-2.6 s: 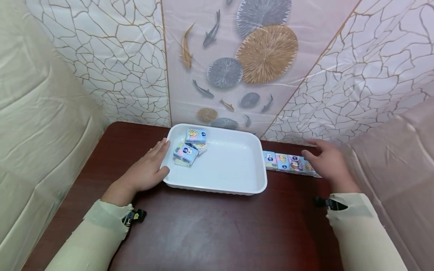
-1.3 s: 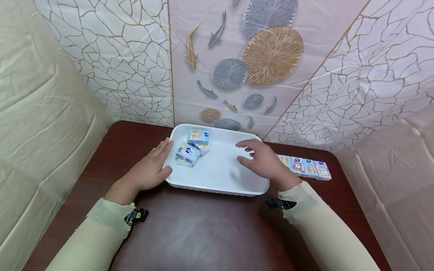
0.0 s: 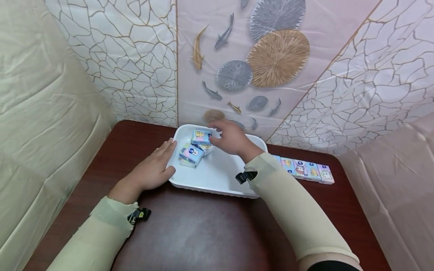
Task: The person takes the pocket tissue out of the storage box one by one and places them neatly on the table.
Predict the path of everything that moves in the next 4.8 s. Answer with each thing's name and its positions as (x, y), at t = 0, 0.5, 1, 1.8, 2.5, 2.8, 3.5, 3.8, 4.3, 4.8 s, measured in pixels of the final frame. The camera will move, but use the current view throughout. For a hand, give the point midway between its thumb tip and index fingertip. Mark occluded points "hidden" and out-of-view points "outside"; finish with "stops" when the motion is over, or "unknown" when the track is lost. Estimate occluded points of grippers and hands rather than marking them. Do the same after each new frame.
blue tissue pack with yellow cartoon: (202, 137) (202, 136) (201, 139) (202, 141) (219, 140) (227, 143) (242, 154) (252, 158) (269, 164) (285, 172)
right hand: (213, 132) (207, 130) (203, 134) (207, 138) (223, 136) (232, 139) (248, 149) (257, 152) (274, 158) (290, 165)

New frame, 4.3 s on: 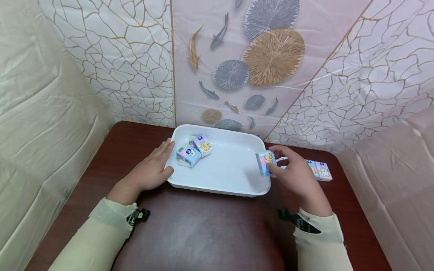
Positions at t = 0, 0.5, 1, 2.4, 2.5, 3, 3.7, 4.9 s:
blue tissue pack with yellow cartoon: (267, 163) (283, 170) (284, 178) (277, 180) stops
right hand: (272, 156) (288, 163) (287, 170) (281, 175) (281, 175) (281, 174) (281, 174) (276, 164)

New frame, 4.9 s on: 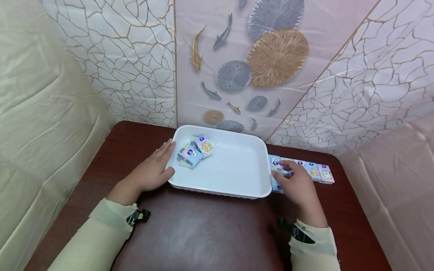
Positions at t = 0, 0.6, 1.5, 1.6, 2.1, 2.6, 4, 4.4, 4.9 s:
purple tissue pack with yellow cartoon: (204, 145) (204, 145) (204, 145) (204, 145) (204, 144) (204, 144) (214, 143) (222, 146) (228, 152)
right hand: (278, 166) (249, 153) (221, 142) (219, 141) (213, 139) (211, 138) (219, 139) (227, 142) (233, 148)

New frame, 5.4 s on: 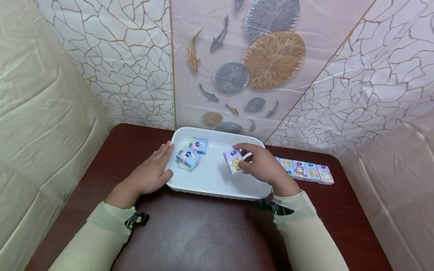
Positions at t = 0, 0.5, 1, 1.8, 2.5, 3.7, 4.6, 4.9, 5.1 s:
purple tissue pack with yellow cartoon: (234, 160) (245, 167) (256, 173) (281, 183) (297, 183) (294, 185) stops
right hand: (239, 156) (250, 163) (261, 168) (285, 177) (302, 176) (298, 179) stops

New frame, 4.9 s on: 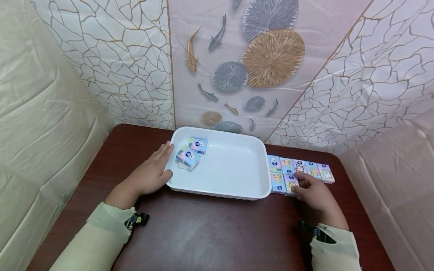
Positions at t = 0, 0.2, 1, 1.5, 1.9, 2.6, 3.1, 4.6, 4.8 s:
blue-pink tissue pack with white cartoon: (188, 157) (188, 157) (188, 157) (188, 157) (188, 157) (188, 157) (187, 157) (208, 157) (216, 158)
right hand: (297, 180) (297, 180) (280, 166) (251, 163) (225, 161) (202, 153) (193, 148) (211, 152) (219, 153)

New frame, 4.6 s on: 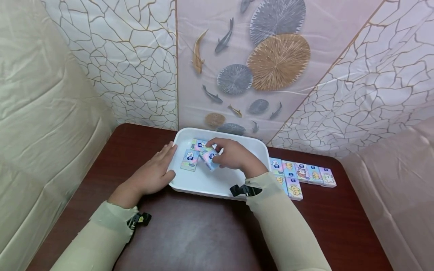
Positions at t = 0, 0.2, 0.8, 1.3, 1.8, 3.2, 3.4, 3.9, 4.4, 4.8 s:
blue-pink tissue pack with white cartoon: (210, 158) (218, 160) (246, 158) (270, 160) (291, 167) (309, 188) stops
right hand: (214, 153) (222, 155) (250, 153) (273, 155) (294, 163) (314, 183) (314, 184) (312, 184) (314, 184) (313, 176)

